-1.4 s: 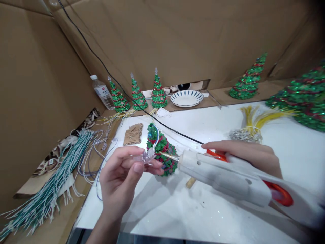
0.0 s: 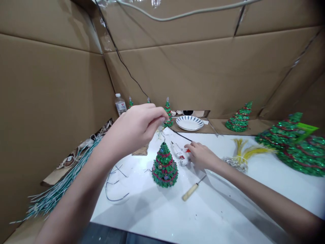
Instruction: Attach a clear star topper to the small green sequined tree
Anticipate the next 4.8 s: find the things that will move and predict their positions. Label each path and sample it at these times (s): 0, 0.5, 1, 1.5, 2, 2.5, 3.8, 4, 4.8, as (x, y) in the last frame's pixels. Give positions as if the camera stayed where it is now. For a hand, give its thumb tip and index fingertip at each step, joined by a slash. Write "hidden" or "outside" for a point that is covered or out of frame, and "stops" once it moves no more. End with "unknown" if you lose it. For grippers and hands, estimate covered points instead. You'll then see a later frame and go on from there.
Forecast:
clear star topper: (165, 121) (162, 121) (162, 129) (164, 131) (165, 133) (166, 136) (166, 134) (167, 134) (167, 137)
left hand: (164, 120)/(168, 124) (161, 118)/(165, 115) (167, 163)/(161, 130) (171, 168)/(167, 154) (168, 167)/(165, 154) (169, 172)/(166, 158) stops
right hand: (191, 152)/(185, 148) (161, 119)/(164, 123) (164, 124)/(167, 127) (165, 128)/(167, 130) (169, 131)/(169, 133) (170, 134)/(169, 136) (170, 133)/(169, 135) (170, 131)/(169, 135) (170, 139)/(172, 141)

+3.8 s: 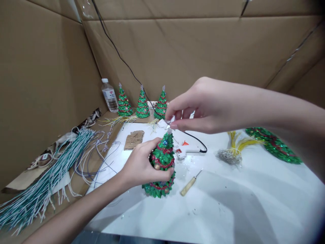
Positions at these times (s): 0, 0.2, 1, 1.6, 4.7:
clear star topper: (170, 127) (170, 126) (169, 131) (164, 134) (162, 139)
right hand: (175, 125)/(172, 128) (174, 123)/(172, 128) (172, 132)/(175, 134) (166, 135)/(181, 137) (162, 136)/(174, 137)

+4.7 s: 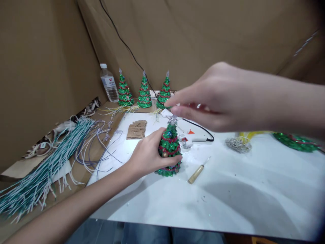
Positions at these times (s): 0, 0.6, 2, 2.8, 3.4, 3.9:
left hand: (180, 156)/(169, 142) (180, 158)/(171, 138) (179, 100)/(178, 120) (173, 103)/(171, 128) (175, 99)/(181, 115) (174, 145)/(173, 112)
right hand: (173, 114)/(186, 117) (166, 120)/(180, 119) unknown

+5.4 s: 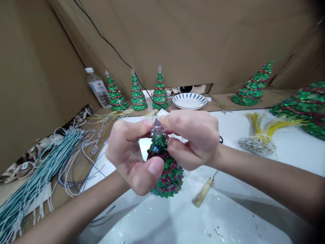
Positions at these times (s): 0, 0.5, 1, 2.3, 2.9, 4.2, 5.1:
clear star topper: (157, 127) (156, 127) (157, 127) (158, 127) (157, 128) (153, 128) (164, 118)
left hand: (149, 174)/(145, 134) (160, 155)/(156, 128) (162, 156)/(158, 127) (160, 145)/(157, 127) (161, 147)/(157, 124) (161, 160)/(162, 142) (172, 143)/(162, 142)
right hand: (172, 137)/(163, 144) (175, 138)/(170, 146) (174, 137)/(172, 147) (174, 136)/(173, 146) (173, 135)/(171, 145) (148, 123)/(148, 128) (163, 108)/(161, 122)

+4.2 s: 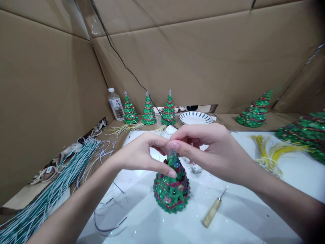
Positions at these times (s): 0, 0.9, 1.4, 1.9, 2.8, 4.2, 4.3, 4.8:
clear star topper: (172, 149) (180, 142) (179, 141) (178, 142) (177, 142) (179, 141) stops
small green sequined tree: (172, 185) (177, 176) (176, 175) (177, 175) (175, 176) (178, 178) (178, 175) (178, 161)
left hand: (177, 176)/(176, 160) (186, 162)/(176, 160) (185, 157)/(183, 158) (185, 158)/(172, 166) (182, 157)/(170, 167) (184, 157)/(183, 157) (183, 144)/(187, 151) (176, 137)/(189, 144)
right hand: (172, 147)/(170, 150) (181, 137)/(179, 146) (181, 141)/(183, 149) (182, 142)/(190, 154) (181, 141)/(189, 153) (184, 136)/(177, 139) (183, 137)/(174, 135) (184, 139)/(172, 132)

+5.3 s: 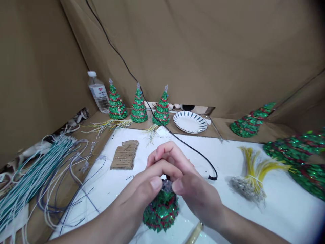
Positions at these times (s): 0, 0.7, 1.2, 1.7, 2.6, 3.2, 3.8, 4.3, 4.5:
small green sequined tree: (161, 208) (159, 198) (159, 196) (160, 199) (159, 201) (158, 208) (167, 229) (162, 239) (159, 240)
left hand: (165, 174)/(182, 186) (166, 176)/(177, 191) (164, 177)/(174, 192) (163, 181)/(171, 198) (164, 183)/(174, 202) (164, 175)/(176, 194) (161, 169)/(169, 174) (165, 173)/(185, 153) (164, 173)/(195, 158)
right hand: (173, 191)/(161, 163) (175, 191)/(160, 162) (174, 193)/(160, 162) (174, 194)/(161, 164) (173, 196)/(161, 166) (171, 177)/(158, 169) (177, 171)/(170, 164) (176, 168)/(167, 174) (175, 170)/(164, 178)

